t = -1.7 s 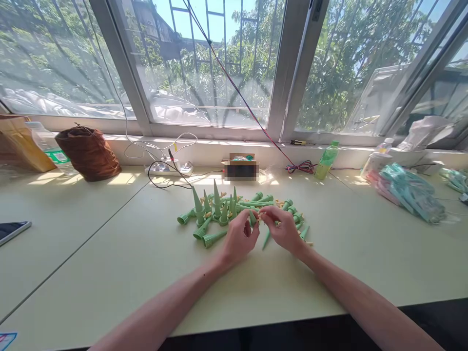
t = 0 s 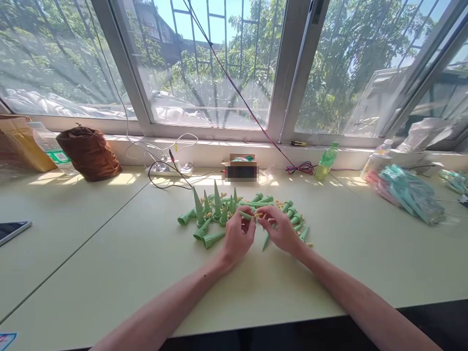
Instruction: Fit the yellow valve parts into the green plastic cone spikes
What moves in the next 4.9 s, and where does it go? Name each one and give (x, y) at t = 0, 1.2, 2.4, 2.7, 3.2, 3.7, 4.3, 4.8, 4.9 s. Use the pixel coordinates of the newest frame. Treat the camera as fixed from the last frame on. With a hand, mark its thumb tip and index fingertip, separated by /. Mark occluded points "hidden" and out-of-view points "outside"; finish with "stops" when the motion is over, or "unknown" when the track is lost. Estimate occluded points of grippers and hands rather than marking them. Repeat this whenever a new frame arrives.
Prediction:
green plastic cone spike: (248, 216) (252, 220) (253, 220) (252, 220) (251, 221) (255, 215) (259, 222) stops
left hand: (254, 219)/(253, 214) (259, 225)/(256, 219) (261, 226)/(257, 219) (260, 225)/(255, 220) (262, 225)/(255, 221) (251, 213)/(252, 213) (257, 217)/(254, 208) stops
right hand: (259, 219)/(256, 214) (258, 216)/(262, 224) (261, 215)/(271, 230) (260, 217)/(267, 230) (261, 215)/(269, 229) (266, 209)/(266, 220) (265, 210)/(265, 221) (266, 211)/(266, 217) (266, 210)/(266, 217)

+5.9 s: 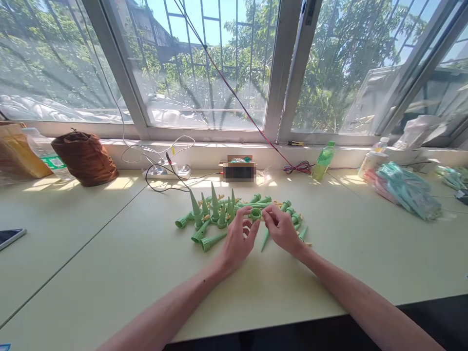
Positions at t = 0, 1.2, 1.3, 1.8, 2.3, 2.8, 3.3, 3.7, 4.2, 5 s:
left hand: (259, 222)/(254, 212) (250, 215)/(254, 218) (252, 218)/(256, 217) (261, 230)/(262, 218) (260, 231)/(265, 223) (259, 231)/(260, 221) (259, 230)/(260, 219) (259, 229)/(258, 217) (251, 219)/(251, 218) (252, 217)/(254, 219)

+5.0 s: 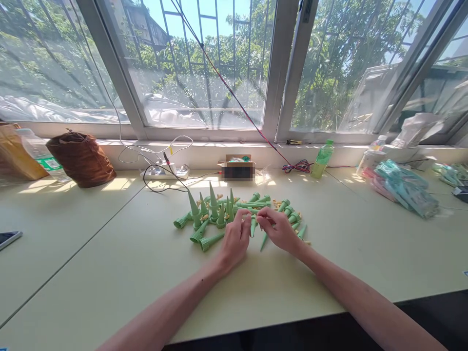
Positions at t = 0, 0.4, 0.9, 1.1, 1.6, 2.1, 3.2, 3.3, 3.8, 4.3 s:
left hand: (251, 216)/(253, 218) (253, 218)/(254, 222) (253, 218)/(254, 220) (253, 219)/(254, 220) (255, 218)/(255, 215) (256, 221)/(253, 214) (255, 221)/(254, 216) (255, 221)/(254, 217) (254, 223)/(253, 221) (258, 226)/(256, 226)

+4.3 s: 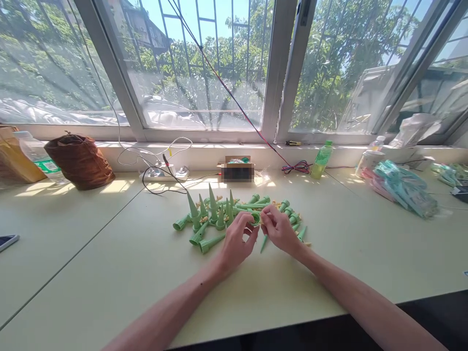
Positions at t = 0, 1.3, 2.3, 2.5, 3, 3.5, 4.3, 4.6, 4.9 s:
green plastic cone spike: (255, 218) (256, 225) (256, 217) (256, 219) (259, 221) (258, 217) (256, 226) stops
left hand: (258, 228)/(255, 228) (252, 218)/(256, 241) (261, 230)/(256, 235) (260, 231)/(259, 233) (255, 227)/(263, 215) (254, 224)/(253, 214) (256, 216)/(255, 221) (256, 217)/(255, 218) (255, 220)/(253, 216)

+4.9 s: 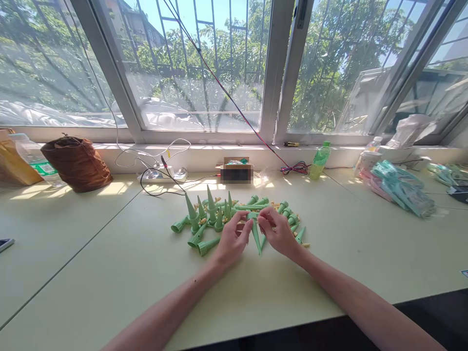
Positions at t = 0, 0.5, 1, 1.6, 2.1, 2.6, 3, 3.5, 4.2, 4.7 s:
green plastic cone spike: (255, 230) (255, 229) (255, 228) (255, 224) (257, 222) (258, 222) (257, 221) (254, 226) (256, 228) (255, 221)
left hand: (253, 221)/(252, 218) (254, 223)/(254, 219) (254, 226)/(257, 222) (254, 229)/(260, 225) (254, 230)/(262, 226) (255, 230)/(263, 222) (251, 223)/(252, 220) (248, 215)/(255, 250) (254, 219)/(254, 245) (260, 226)/(254, 239)

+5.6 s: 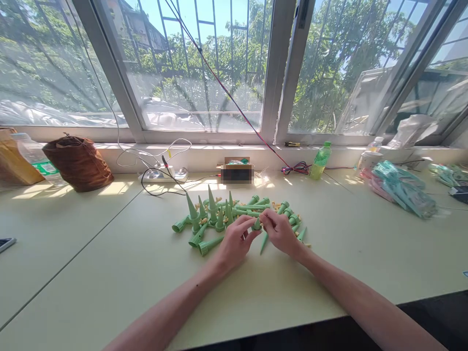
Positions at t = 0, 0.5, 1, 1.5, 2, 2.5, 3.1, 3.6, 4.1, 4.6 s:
left hand: (260, 230)/(263, 226) (260, 229)/(263, 221) (251, 215)/(254, 229) (257, 217)/(258, 242) (257, 221)/(256, 239) (260, 224)/(253, 236) (261, 226)/(253, 231) (261, 228)/(254, 228) (260, 229)/(257, 223) (257, 228)/(258, 221)

